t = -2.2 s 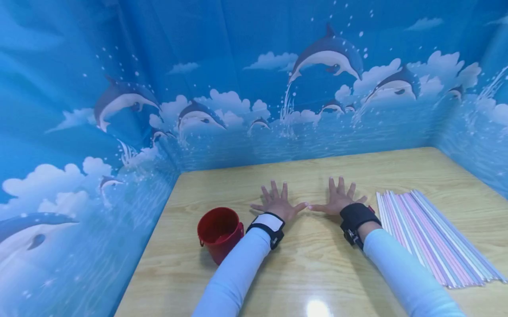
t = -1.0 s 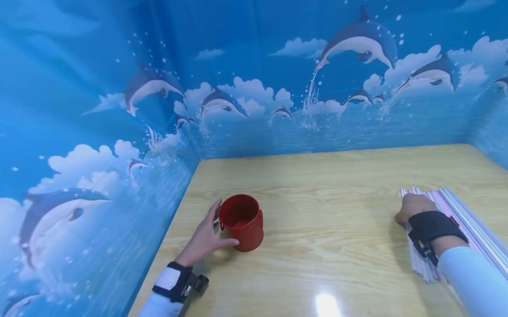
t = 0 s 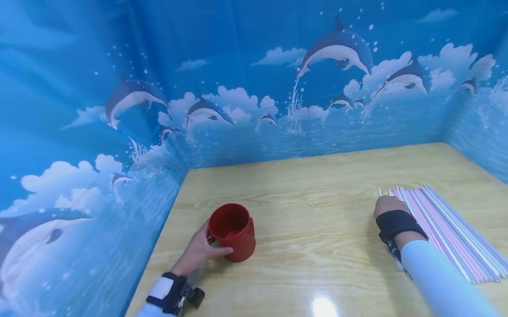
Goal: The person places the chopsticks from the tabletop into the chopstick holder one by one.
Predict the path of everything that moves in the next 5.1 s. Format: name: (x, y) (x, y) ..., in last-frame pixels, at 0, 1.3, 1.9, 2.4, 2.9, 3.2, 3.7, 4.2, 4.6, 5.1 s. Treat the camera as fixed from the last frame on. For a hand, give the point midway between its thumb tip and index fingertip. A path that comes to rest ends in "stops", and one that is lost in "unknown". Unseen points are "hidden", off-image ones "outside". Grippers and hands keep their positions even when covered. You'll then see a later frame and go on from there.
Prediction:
pale pink chopstick: hidden (218, 163) (219, 200) (224, 201) stops
white chopstick: hidden hidden hidden hidden hidden (402, 233) (377, 227) (302, 164) (228, 172) (223, 207)

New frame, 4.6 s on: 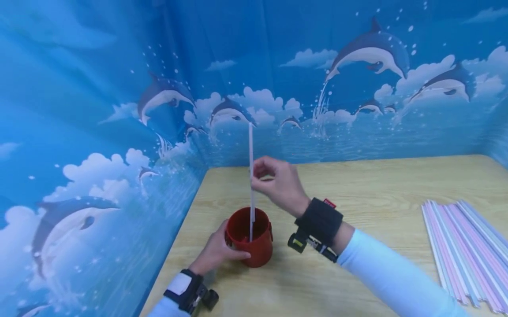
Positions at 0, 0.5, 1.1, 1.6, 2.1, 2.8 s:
white chopstick: (252, 173) (243, 208) (248, 204) stops
pale pink chopstick: hidden hidden hidden hidden (422, 246) (304, 131)
right hand: (251, 177) (243, 217) (324, 184) unknown

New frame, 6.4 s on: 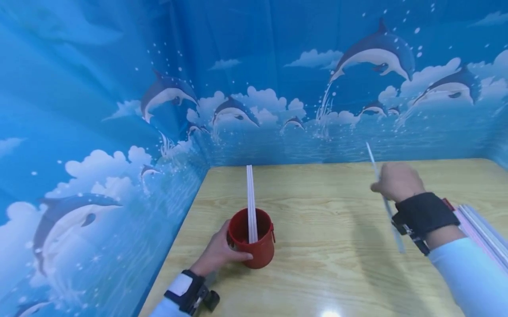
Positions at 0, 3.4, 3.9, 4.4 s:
pink chopstick: hidden hidden (297, 151) (257, 200)

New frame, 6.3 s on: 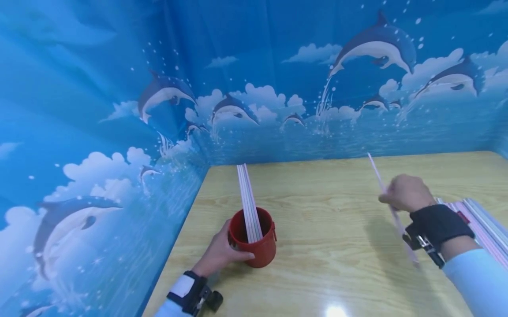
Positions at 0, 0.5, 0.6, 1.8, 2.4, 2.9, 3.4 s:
pink chopstick: (392, 209) (262, 172) (258, 186) (255, 199) stops
white chopstick: hidden hidden hidden hidden hidden (366, 176) (259, 188)
right hand: (382, 199) (261, 174) (257, 186) unknown

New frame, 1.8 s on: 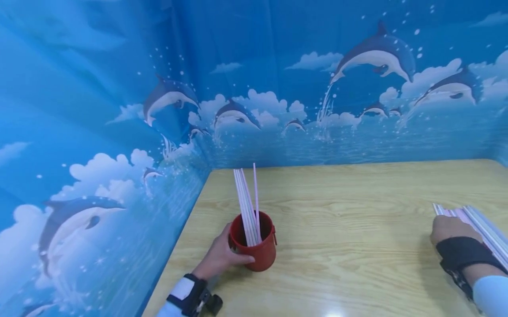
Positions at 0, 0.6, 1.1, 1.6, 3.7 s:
white chopstick: hidden hidden (366, 181) (261, 191) hidden

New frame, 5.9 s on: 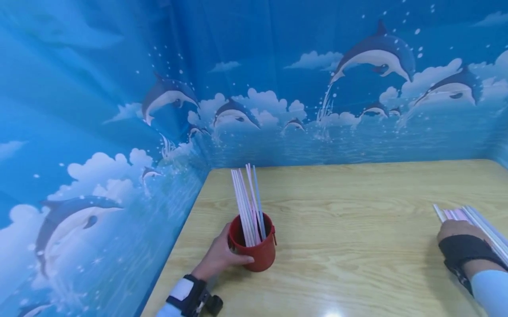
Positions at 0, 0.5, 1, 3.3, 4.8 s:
white chopstick: hidden (387, 179) (261, 181) hidden hidden
pale green chopstick: hidden hidden (457, 251) (280, 146) (253, 201)

